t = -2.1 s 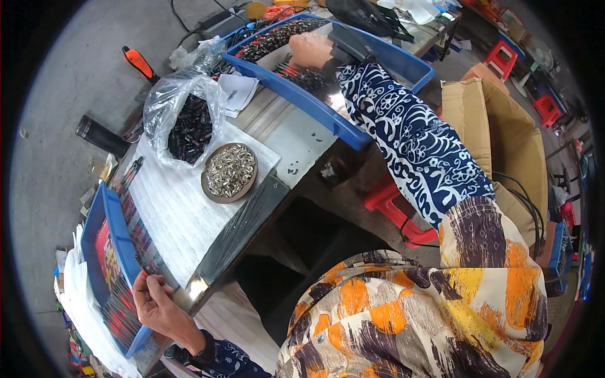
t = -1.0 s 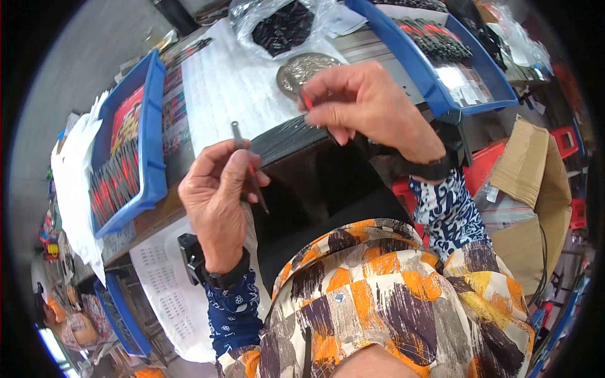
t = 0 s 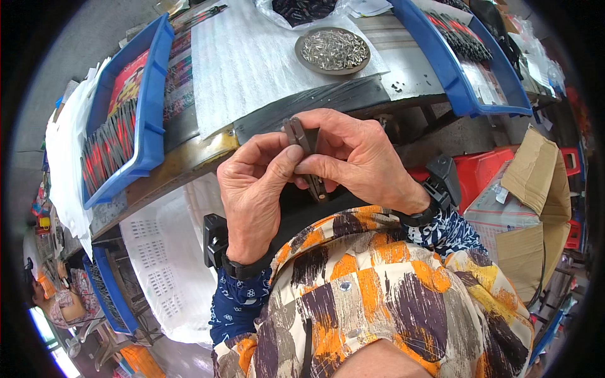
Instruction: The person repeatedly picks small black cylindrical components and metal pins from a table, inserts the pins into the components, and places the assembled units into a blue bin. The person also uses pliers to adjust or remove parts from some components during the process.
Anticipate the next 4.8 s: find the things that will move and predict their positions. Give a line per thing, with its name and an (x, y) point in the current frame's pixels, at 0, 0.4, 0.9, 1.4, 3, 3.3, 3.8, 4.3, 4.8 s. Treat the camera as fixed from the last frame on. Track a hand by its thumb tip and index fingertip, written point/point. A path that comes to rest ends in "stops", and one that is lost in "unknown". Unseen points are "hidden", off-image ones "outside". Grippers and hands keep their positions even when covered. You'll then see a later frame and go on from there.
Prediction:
gray and red compass leg with needle tip: (302, 161) (306, 162) (294, 118) (260, 46) (255, 43) (253, 47) (276, 122) (297, 149) (304, 162)
gray and red compass leg with thumbscrew: (309, 158) (312, 159) (302, 115) (270, 40) (263, 41) (261, 45) (282, 122) (301, 149) (308, 159)
left hand: (293, 150)/(296, 140) (297, 150)/(299, 141) (280, 98)/(285, 88) (238, 21)/(244, 11) (238, 17)/(245, 13) (238, 22)/(244, 18) (270, 98)/(275, 93) (304, 129)/(304, 119) (301, 149)/(314, 145)
right hand: (301, 170)/(288, 127) (304, 169)/(291, 127) (292, 119)/(273, 79) (253, 25)/(232, 13) (244, 34)/(236, 16) (244, 43)/(236, 21) (290, 64)/(271, 55) (311, 108)/(301, 103) (325, 140)/(306, 125)

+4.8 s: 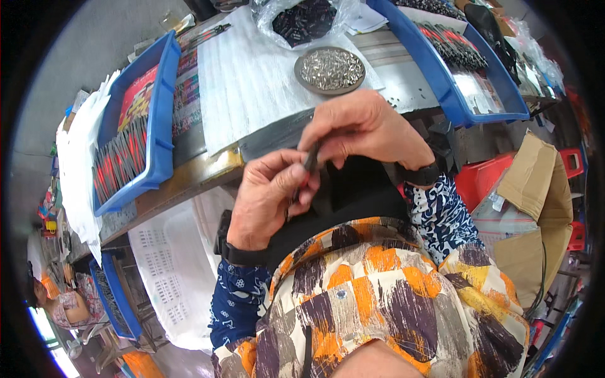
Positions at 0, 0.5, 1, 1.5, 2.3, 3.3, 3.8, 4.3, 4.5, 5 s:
gray and red compass leg with needle tip: (302, 178) (290, 163) (275, 151) (255, 145) (249, 159) (277, 194) (286, 200) (296, 209) (298, 213) (304, 221)
gray and red compass leg with thumbscrew: (305, 176) (293, 163) (278, 153) (258, 146) (252, 160) (280, 195) (289, 202) (298, 211) (299, 215) (305, 222)
black plastic compass head: hidden hidden hidden hidden (310, 32) (312, 155) (314, 173) (318, 191) (319, 196) (322, 207)
left hand: (299, 166)/(311, 162) (309, 157)/(301, 141) (291, 148)/(283, 134) (271, 142)/(261, 130) (263, 152)/(255, 142) (291, 191)/(285, 178) (301, 198)/(296, 183) (310, 207)/(307, 192) (310, 211)/(308, 196) (315, 218)/(313, 204)
right hand: (320, 157)/(303, 144) (319, 138)/(312, 132) (316, 81)/(313, 78) (317, 23)/(312, 22) (314, 39)/(306, 31) (322, 157)/(314, 145) (324, 170)/(313, 165) (326, 200)/(314, 183) (326, 199)/(318, 189) (330, 211)/(323, 199)

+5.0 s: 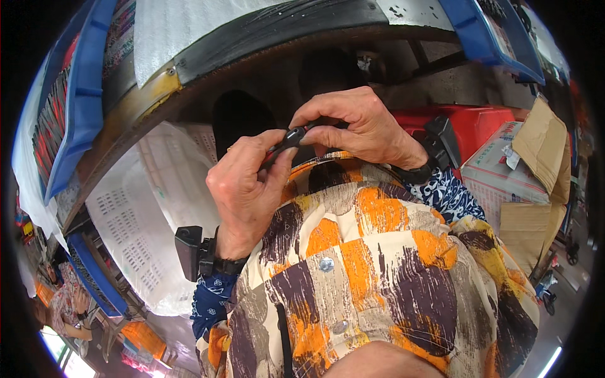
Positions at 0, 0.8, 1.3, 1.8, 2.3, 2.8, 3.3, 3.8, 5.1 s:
gray and red compass leg with needle tip: (270, 156) (270, 142) (222, 109) (224, 102) (229, 107) (244, 119) hidden hidden hidden
gray and red compass leg with thumbscrew: (272, 158) (272, 144) (224, 112) (226, 104) (232, 109) (247, 120) hidden hidden hidden
black plastic compass head: (295, 136) (297, 119) (249, 82) (251, 75) (261, 79) (267, 89) (267, 96) (274, 84) (282, 98)
small silver metal pin: hidden hidden hidden hidden (288, 40) (271, 76) (267, 88) (268, 76) (279, 89)
left hand: (286, 151)/(283, 133) (286, 134)/(282, 115) (243, 99)/(233, 82) (243, 94)/(231, 77) (253, 99)/(241, 80) (265, 110)/(256, 84) (262, 112)/(257, 88) (262, 103)/(262, 71) (274, 115)/(271, 92)
right hand: (307, 141)/(297, 125) (309, 130)/(302, 106) outside outside (300, 46)/(299, 35) (283, 77)/(282, 66) (280, 91)/(278, 75) (272, 71)/(277, 82) (286, 73)/(285, 86)

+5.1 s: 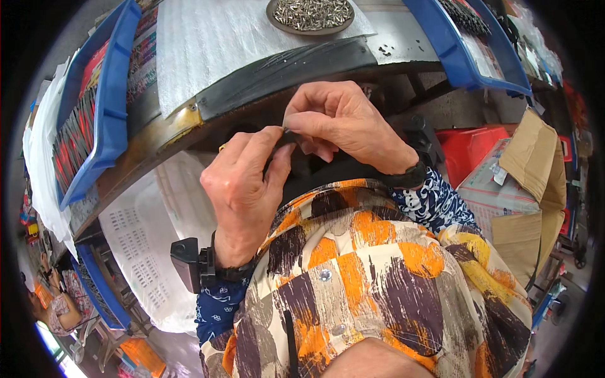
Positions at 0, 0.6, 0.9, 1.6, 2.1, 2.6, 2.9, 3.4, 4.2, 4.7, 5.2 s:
gray and red compass leg with needle tip: hidden (258, 137) (245, 134) (243, 135) (253, 139) hidden hidden hidden hidden (255, 142) (250, 139)
gray and red compass leg with thumbscrew: hidden (260, 138) (247, 136) (245, 137) (254, 141) hidden hidden hidden hidden (257, 144) (252, 141)
black plastic compass head: (288, 137) (281, 108) (265, 109) (265, 112) (276, 116) (276, 120) (278, 121) (282, 122) (283, 114) (277, 117) (272, 116)
small silver metal pin: (285, 129) (281, 105) hidden hidden hidden hidden hidden hidden hidden hidden hidden
small silver metal pin: hidden hidden hidden (324, 37) (288, 106) (284, 117) (282, 118) hidden hidden hidden hidden
left hand: (282, 151)/(279, 132) (272, 127)/(265, 108) (260, 125)/(251, 108) (261, 126)/(250, 113) (268, 133)/(259, 118) (271, 138)/(263, 119) (272, 138)/(266, 121) (275, 143)/(272, 124) (275, 137)/(270, 119) (272, 133)/(262, 120) (267, 133)/(258, 120)
right hand: (291, 117)/(291, 127) (323, 52)/(322, 42) (328, 37)/(330, 27) (329, 37)/(330, 29) (300, 107)/(304, 97) (292, 120)/(296, 112) (293, 120)/(299, 117) (286, 123)/(290, 121) (283, 117)/(280, 116) (307, 107)/(294, 92) (307, 107)/(295, 103)

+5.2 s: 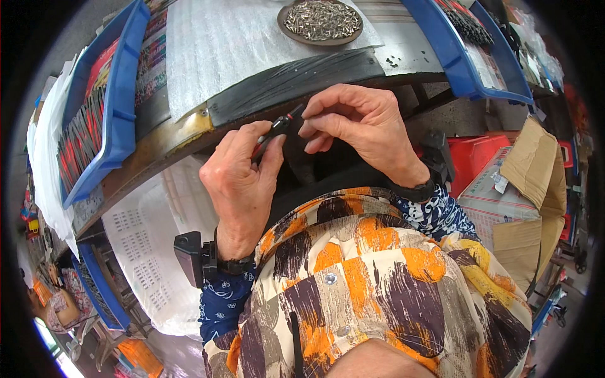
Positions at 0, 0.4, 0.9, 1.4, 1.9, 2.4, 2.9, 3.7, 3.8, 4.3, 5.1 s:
gray and red compass leg with needle tip: (260, 146) (266, 151) (272, 152) (274, 152) (276, 152) (277, 151) hidden hidden hidden (274, 152) hidden
gray and red compass leg with thumbscrew: (262, 148) (268, 153) (273, 152) (276, 153) (278, 152) (279, 152) hidden hidden hidden (276, 154) hidden
black plastic compass head: (282, 124) (289, 126) (291, 128) (293, 127) (290, 128) (296, 126) (292, 137) (295, 137) (294, 137) (296, 133) hidden
left hand: (277, 140)/(268, 127) (281, 141)/(275, 129) (286, 143)/(280, 127) (287, 144)/(281, 127) (286, 145)/(281, 127) (286, 149)/(281, 129) (288, 150)/(286, 132) (291, 149)/(289, 133) (291, 149)/(289, 133) (291, 149)/(286, 133) (301, 152)/(298, 157)
right hand: (317, 117)/(305, 112) (308, 127)/(309, 113) (305, 133)/(306, 121) (305, 135)/(306, 122) (304, 130)/(306, 119) (299, 132)/(293, 114) (297, 124)/(293, 126) (297, 125)/(298, 129) (298, 125)/(299, 129) (302, 125)/(296, 127) (304, 140)/(295, 147)

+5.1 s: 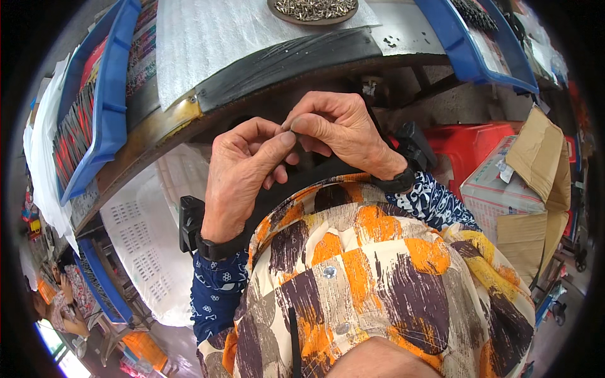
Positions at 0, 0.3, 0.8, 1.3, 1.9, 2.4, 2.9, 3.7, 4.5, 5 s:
left hand: (293, 135)/(291, 141) (295, 138)/(290, 146) (301, 135)/(296, 145) (302, 132)/(299, 141) (295, 130)/(297, 141) (302, 136)/(296, 148) (305, 132)/(297, 146) (306, 136)/(307, 135) (307, 141)/(301, 148) (299, 154)/(288, 139)
right hand: (296, 122)/(287, 130) (296, 128)/(290, 134) (299, 128)/(295, 133) (299, 124)/(297, 128) (300, 121)/(295, 129) (301, 128)/(301, 135) (300, 126)/(299, 127) (309, 117)/(304, 124) (304, 129)/(299, 133) (309, 121)/(300, 129)

